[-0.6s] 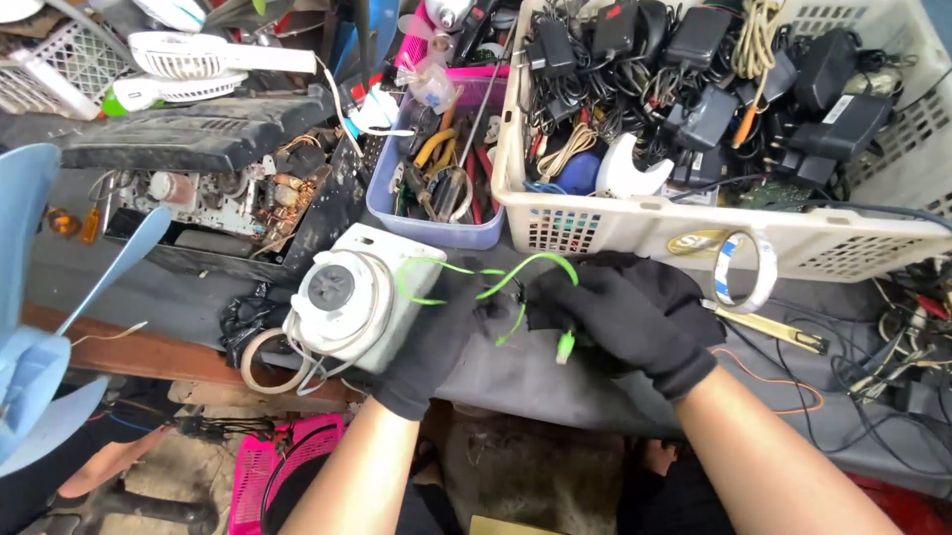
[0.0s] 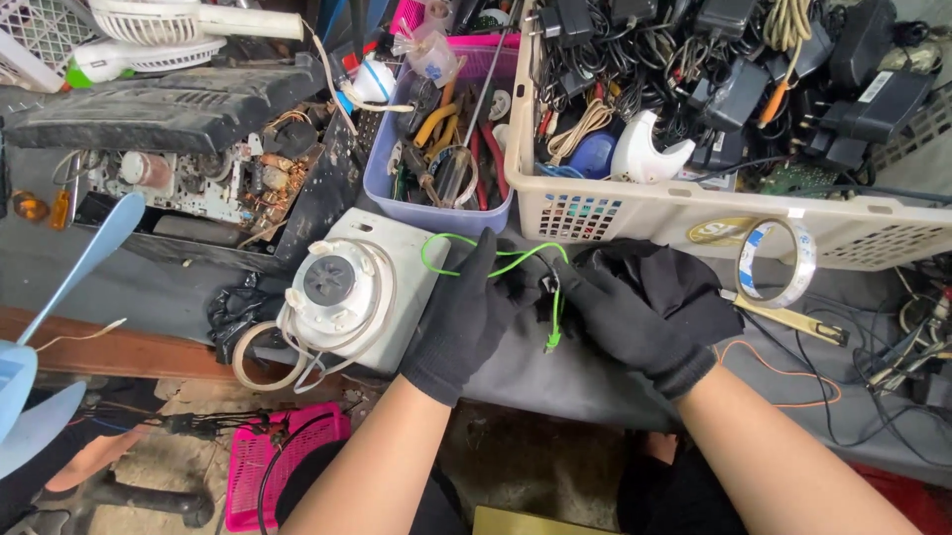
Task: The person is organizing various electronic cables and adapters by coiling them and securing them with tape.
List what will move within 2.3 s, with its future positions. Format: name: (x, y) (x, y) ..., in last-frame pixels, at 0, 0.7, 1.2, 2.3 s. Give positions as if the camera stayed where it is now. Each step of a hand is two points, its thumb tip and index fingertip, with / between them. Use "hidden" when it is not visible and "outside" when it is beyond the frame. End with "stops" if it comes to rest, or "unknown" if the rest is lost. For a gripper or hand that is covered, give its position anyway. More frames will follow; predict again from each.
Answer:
green USB cable: (521, 257) (529, 264) (509, 257) (547, 272)
left hand: (493, 232)/(515, 246) (504, 241)/(508, 254) (472, 241)/(479, 243) (535, 281)/(543, 285)
right hand: (549, 262)/(549, 301) (546, 259)/(555, 300) (566, 271)/(570, 288) (567, 262)/(569, 288)

